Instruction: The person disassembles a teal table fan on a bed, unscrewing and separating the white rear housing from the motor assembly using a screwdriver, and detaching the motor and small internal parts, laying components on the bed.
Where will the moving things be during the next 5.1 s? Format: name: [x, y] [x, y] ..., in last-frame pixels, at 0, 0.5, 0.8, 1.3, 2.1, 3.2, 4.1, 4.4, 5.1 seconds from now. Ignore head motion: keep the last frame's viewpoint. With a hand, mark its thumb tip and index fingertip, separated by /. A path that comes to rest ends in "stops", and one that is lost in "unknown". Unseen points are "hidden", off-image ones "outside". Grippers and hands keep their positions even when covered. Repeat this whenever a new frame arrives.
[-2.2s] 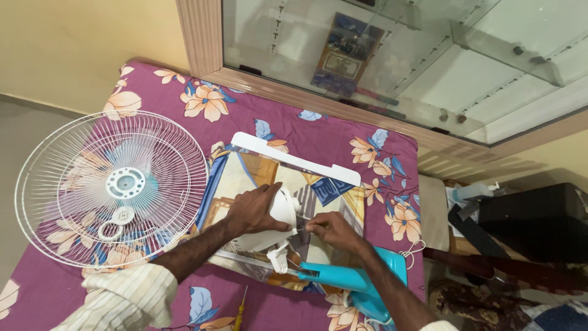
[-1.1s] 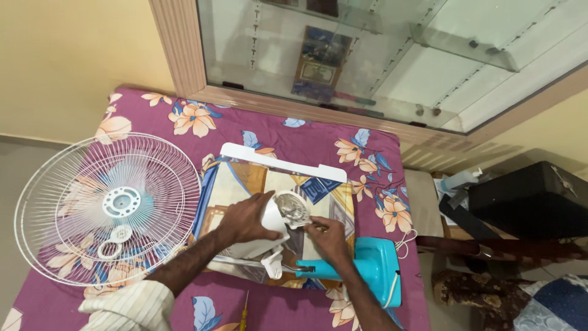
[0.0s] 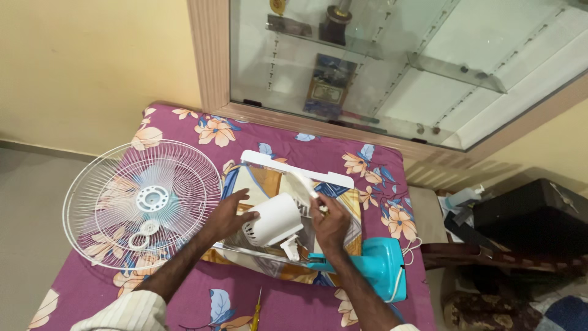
round white motor cover plate: [305, 188] [207, 201] [173, 219] [169, 234] [158, 242] stops
white rear motor housing: [272, 221] [272, 221] [272, 221] [272, 221] [267, 215] [269, 222] [290, 221] [278, 227] [281, 227]
metal fan motor with white bracket: [299, 215] hidden hidden hidden hidden [291, 227] [298, 221] [285, 226] [287, 227]
teal fan base: [373, 268] [373, 268] [373, 268] [373, 268] [373, 268] [369, 266] [380, 255] [378, 254] [374, 256]
yellow-handled screwdriver: [322, 208] [249, 214] [244, 229] [232, 231] [274, 228] hidden hidden hidden hidden
left hand: [258, 214]/[247, 189] [195, 205]/[202, 204] [163, 226]/[165, 228] [164, 237]/[150, 249] [238, 229]/[243, 207] [282, 235]/[262, 196] [285, 243]/[286, 200] [276, 249]/[273, 205] [276, 252]/[276, 204]
right hand: [313, 197]/[318, 192] [237, 217]/[240, 201] [228, 241]/[225, 232] [217, 241]/[215, 229] [259, 233]/[257, 227] [325, 267]/[326, 245] [334, 254]/[340, 227] [334, 256]/[336, 233] [328, 261]/[329, 234]

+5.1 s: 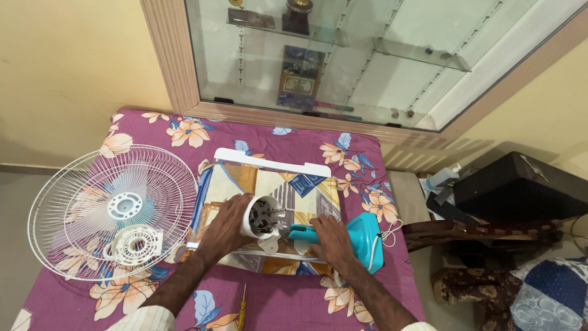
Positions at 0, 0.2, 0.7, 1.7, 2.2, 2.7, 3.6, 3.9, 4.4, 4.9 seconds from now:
white rear motor housing: [260, 218] [258, 220] [258, 222] [261, 209] [255, 209] stops
metal fan motor with white bracket: [266, 217] [263, 219] [263, 220] [275, 203] hidden hidden hidden hidden hidden hidden
yellow-handled screwdriver: hidden hidden hidden hidden [289, 236] [288, 232] [285, 248] [286, 251] [279, 270] [250, 282]
left hand: [259, 243]/[254, 196] [258, 240]/[250, 199] [255, 244]/[247, 200] [258, 236]/[256, 187] [234, 231]/[242, 197] [223, 235]/[236, 206] [207, 246]/[221, 222] [199, 250]/[210, 231] [157, 258]/[167, 239] [139, 272]/[151, 256]
right hand: [311, 248]/[311, 222] [309, 248]/[307, 224] [291, 243]/[294, 228] [275, 248]/[285, 216] [284, 242]/[288, 211] [288, 243]/[290, 210] [278, 246]/[284, 233] [280, 252]/[286, 236] [274, 274]/[275, 261] [245, 286]/[244, 270]

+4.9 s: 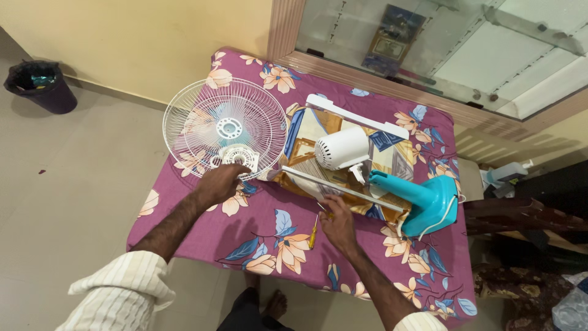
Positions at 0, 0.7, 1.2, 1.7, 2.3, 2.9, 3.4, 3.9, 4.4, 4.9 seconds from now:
yellow-handled screwdriver: [326, 212] [340, 215] [336, 218] [337, 213] [354, 196] [389, 199] [388, 197] [379, 187] [377, 185] [386, 180]
left hand: [241, 182]/[250, 172] [276, 213]/[271, 183] [310, 206]/[304, 186] [293, 199]/[295, 189] [315, 177]/[312, 161] [344, 190]/[338, 167] [342, 187]/[340, 164] [332, 171]/[325, 141] [333, 170]/[325, 143] [338, 177]/[323, 141]
right hand: [321, 214]/[322, 201] [335, 216]/[335, 204] [331, 218]/[330, 208] [330, 214]/[331, 202] [347, 200]/[347, 193] [384, 200]/[381, 195] [384, 198]/[378, 195] [374, 186]/[372, 187] [372, 188]/[379, 179] [373, 190]/[384, 171]

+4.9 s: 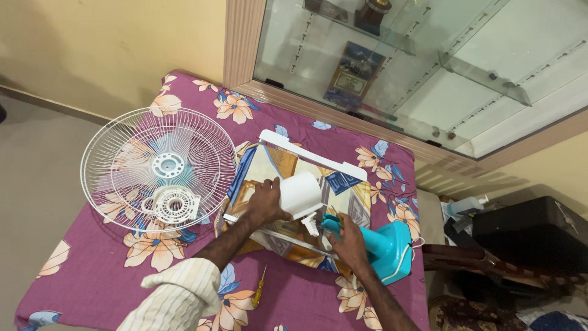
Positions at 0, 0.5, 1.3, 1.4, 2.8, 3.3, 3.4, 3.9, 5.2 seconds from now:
white rear motor housing: [298, 196] [298, 201] [296, 205] [295, 205] [295, 208] [299, 204] [299, 204] [296, 203] [294, 205]
left hand: [290, 220]/[275, 179] [299, 230]/[275, 196] [295, 235]/[272, 196] [288, 236]/[271, 197] [281, 222]/[275, 199] [296, 227]/[277, 198] [301, 228]/[278, 193] [304, 230]/[279, 199] [249, 251]/[247, 224]
right hand: [327, 235]/[340, 214] [330, 239]/[339, 210] [327, 241]/[338, 209] [328, 240]/[339, 208] [328, 247]/[338, 212] stops

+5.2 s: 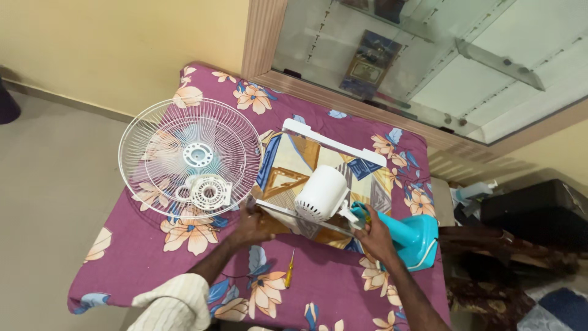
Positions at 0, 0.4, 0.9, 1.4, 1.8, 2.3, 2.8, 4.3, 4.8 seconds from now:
teal fan base: [409, 238] [405, 233] [405, 237] [405, 237] [405, 237] [405, 237] [405, 237] [431, 236] [428, 237]
yellow-handled screwdriver: [366, 218] [366, 222] [364, 231] [356, 246] [344, 255] [345, 253] [332, 249] [391, 230] [378, 230]
left hand: [278, 237]/[273, 212] [281, 213]/[274, 207] [265, 199]/[266, 201] [269, 183]/[270, 183] [250, 215]/[255, 219] [242, 224]/[247, 216] [228, 231]/[227, 228] [329, 213]/[304, 184] [326, 214]/[295, 187]
right hand: [353, 231]/[366, 204] [354, 237]/[369, 211] [355, 244]/[361, 225] [346, 259]/[349, 243] [336, 269]/[336, 254] [340, 266]/[341, 253] [330, 262]/[328, 249] [383, 245]/[392, 232] [383, 235]/[389, 219]

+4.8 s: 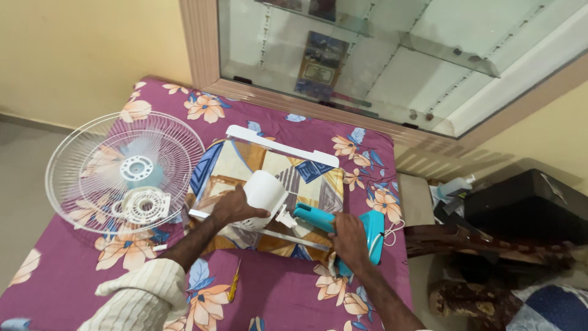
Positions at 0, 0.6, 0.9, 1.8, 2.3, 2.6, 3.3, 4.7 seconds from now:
white rear motor housing: [260, 200] [258, 203] [253, 209] [267, 202] [263, 207] [263, 210] [246, 191] [220, 178]
metal fan motor with white bracket: [282, 202] [282, 205] [279, 213] [281, 207] [269, 209] [269, 211] [277, 201] [276, 189]
yellow-handled screwdriver: [320, 229] [303, 230] [295, 231] [308, 213] [285, 211] [289, 214] [306, 205] [307, 201]
left hand: [267, 216]/[239, 190] [270, 206]/[252, 201] [265, 214]/[252, 195] [261, 224]/[268, 182] [252, 222]/[265, 186] [250, 228]/[263, 189] [234, 207]/[249, 168] [214, 202]/[213, 157]
right hand: [329, 234]/[333, 217] [327, 234]/[331, 221] [276, 240]/[290, 215] [287, 221]/[303, 203] [276, 204]/[276, 210] [280, 206]/[279, 214] [298, 199]/[299, 210] [307, 185]/[305, 193]

